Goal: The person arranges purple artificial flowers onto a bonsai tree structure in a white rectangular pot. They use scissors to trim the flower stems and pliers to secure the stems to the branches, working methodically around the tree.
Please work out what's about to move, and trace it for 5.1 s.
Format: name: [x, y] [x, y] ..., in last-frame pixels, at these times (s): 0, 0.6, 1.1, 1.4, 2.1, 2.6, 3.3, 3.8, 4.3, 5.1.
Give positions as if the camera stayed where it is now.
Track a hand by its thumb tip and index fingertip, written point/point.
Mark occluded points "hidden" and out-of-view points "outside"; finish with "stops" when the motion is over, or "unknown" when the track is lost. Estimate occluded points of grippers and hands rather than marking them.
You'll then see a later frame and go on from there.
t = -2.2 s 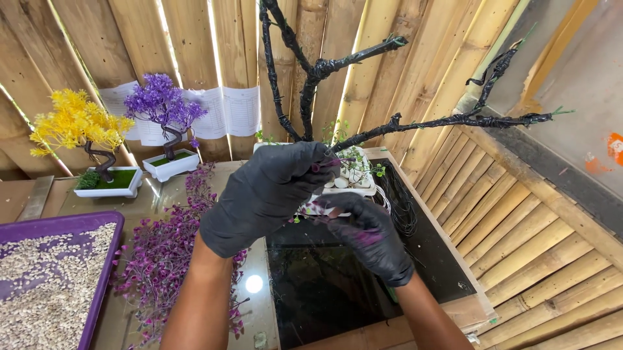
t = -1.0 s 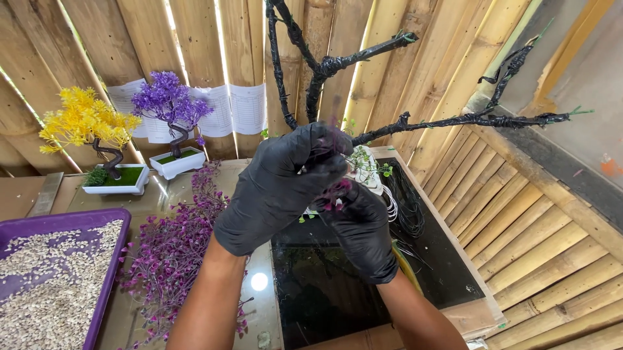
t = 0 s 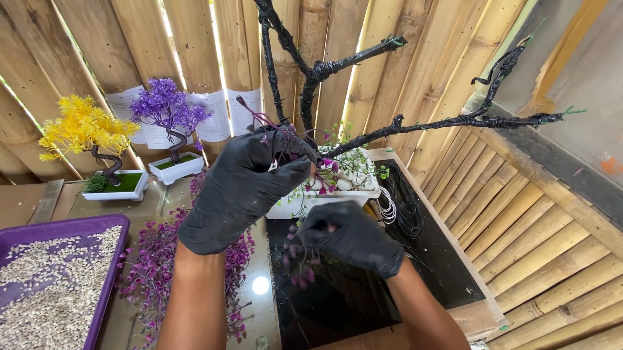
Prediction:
purple artificial flower sprig: [307, 156] [322, 178] [390, 156] [363, 182] [365, 187] [355, 181] [372, 183] [394, 154] [383, 181] [309, 163]
purple artificial flower sprig: [300, 261] [289, 270] stops
left hand: [308, 158]/[313, 163] [323, 183]/[321, 186] [342, 171]/[337, 174] [337, 159]/[347, 148] [339, 160]/[346, 154] [332, 155]/[337, 150] [339, 144]/[341, 142] [358, 148]/[351, 138] [337, 173]/[344, 149] [332, 155]/[329, 137]
right hand: [301, 235]/[300, 234] [358, 183]/[360, 168] [394, 139]/[399, 145] [363, 175]/[361, 172] [364, 165]/[358, 158] [374, 153]/[371, 152] [366, 156]/[365, 143] [368, 185]/[362, 143] [353, 164]/[356, 150] [358, 161]/[362, 154]

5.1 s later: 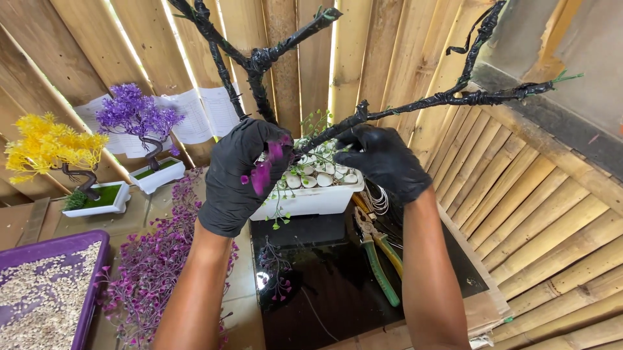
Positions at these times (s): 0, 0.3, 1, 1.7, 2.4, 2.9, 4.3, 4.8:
purple artificial flower sprig: [268, 165] [279, 185] [292, 173] [287, 170] [292, 174] [320, 192] [326, 187] [326, 187]
left hand: [293, 153]/[287, 134] [293, 143]/[293, 132] [304, 155]/[297, 136] [309, 159]/[304, 142] [308, 153]/[300, 136] [312, 147]/[295, 134] [261, 166]/[296, 139] [167, 162]/[173, 133]
right hand: [329, 156]/[334, 148] [313, 144]/[317, 136] [313, 148]/[312, 136] [314, 147]/[315, 138] [315, 147]/[316, 138] [316, 145]/[317, 139] [340, 153]/[333, 141] [353, 191]/[357, 195]

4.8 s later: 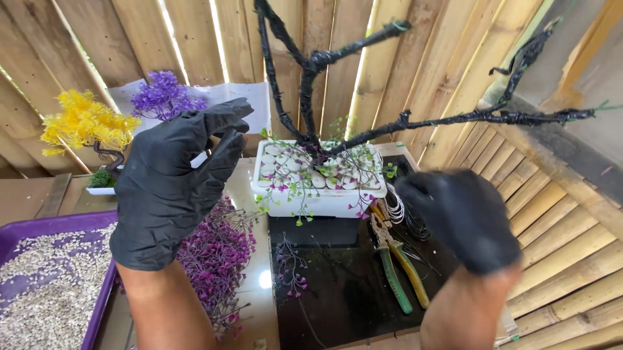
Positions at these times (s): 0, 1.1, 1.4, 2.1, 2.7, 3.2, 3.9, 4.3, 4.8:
purple artificial flower sprig: [290, 269] [362, 215] [352, 189] [226, 106] [230, 106] [239, 105] [234, 104] [236, 105] [239, 102]
left hand: [236, 136]/[244, 109] [265, 190]/[288, 172] [276, 178]/[278, 190] [252, 124]/[249, 116] [273, 124]/[266, 118] [280, 123]/[274, 116] [276, 121]/[269, 112] [280, 122]/[273, 115] [283, 123]/[278, 125]
right hand: [393, 188]/[393, 193] [321, 242]/[314, 231] [324, 210]/[318, 201] [384, 168]/[370, 144] [393, 142]/[399, 142] [342, 154]/[340, 132] [348, 144]/[342, 130] [344, 146]/[339, 135] [354, 141]/[345, 136]

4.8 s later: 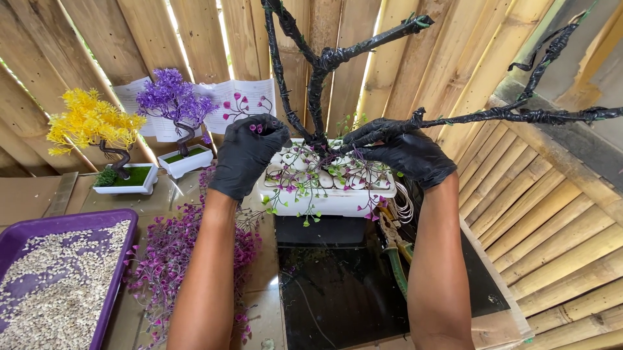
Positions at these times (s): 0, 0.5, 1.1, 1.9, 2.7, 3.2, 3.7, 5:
purple artificial flower sprig: [247, 109] [260, 109] [269, 113] [255, 102] [253, 113] [242, 121] [247, 129] [236, 138]
left hand: [291, 131]/[286, 133] [285, 130]/[283, 130] [286, 127]/[285, 130] [295, 129]/[295, 134] [293, 130]/[292, 129] [293, 134]/[289, 136] [292, 131]/[287, 135] [274, 138]/[284, 137]

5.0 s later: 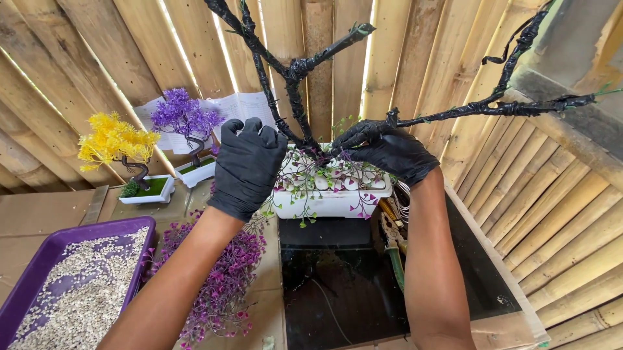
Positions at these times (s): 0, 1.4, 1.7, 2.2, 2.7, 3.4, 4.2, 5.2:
black bonsai tree in white rectangular pot: [318, 157] [318, 157] [318, 157] [321, 157] [325, 165] [331, 168] [327, 168] [325, 168]
purple artificial flower sprig: [234, 146] [281, 206] stops
left hand: [267, 144]/[276, 142] [199, 120]/[202, 114] [221, 192]/[219, 196] [264, 169]/[266, 180] [278, 203]/[276, 212] [244, 240]/[240, 236] [190, 219]/[197, 215] [219, 236]/[233, 234]
right hand: [345, 154]/[338, 147] [363, 153]/[370, 149] [383, 143]/[393, 130] [371, 197]/[377, 188] [379, 181]/[383, 170] [385, 180]/[385, 163] [382, 179]/[383, 162] [409, 183]/[410, 177]

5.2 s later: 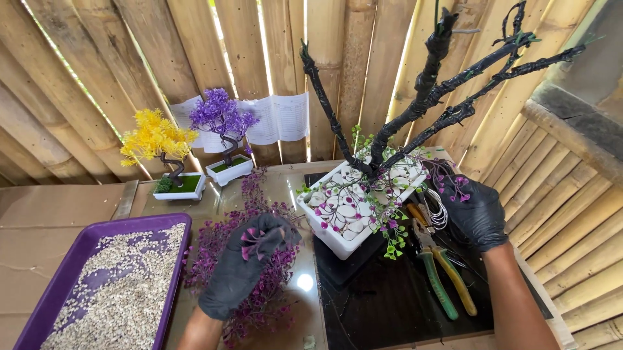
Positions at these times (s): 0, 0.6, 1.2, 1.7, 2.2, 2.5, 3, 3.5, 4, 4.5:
black bonsai tree in white rectangular pot: [373, 174] [373, 174] [373, 174] [373, 174] [373, 174] [373, 174] [373, 174] [372, 173] [382, 174] [397, 173]
purple artificial flower sprig: [261, 239] [344, 288] [364, 266] [381, 286] [356, 298] [328, 250] [255, 228] [294, 198] [331, 248] [326, 178]
left hand: [279, 235]/[290, 234] [344, 282]/[352, 266] [363, 250]/[379, 247] [373, 309]/[362, 252] [347, 284]/[362, 272] [336, 258]/[331, 243] [287, 231]/[286, 246] [306, 225]/[308, 216] [338, 255]/[344, 247] [346, 193]/[349, 180]
right hand: [444, 191]/[444, 186] [501, 198]/[490, 196] [416, 266]/[409, 251] [433, 250]/[418, 243] [402, 273]/[383, 261] [399, 257]/[391, 253] [442, 255]/[435, 251] [416, 219]/[413, 190] [413, 190]/[403, 172] [492, 170]/[491, 162]

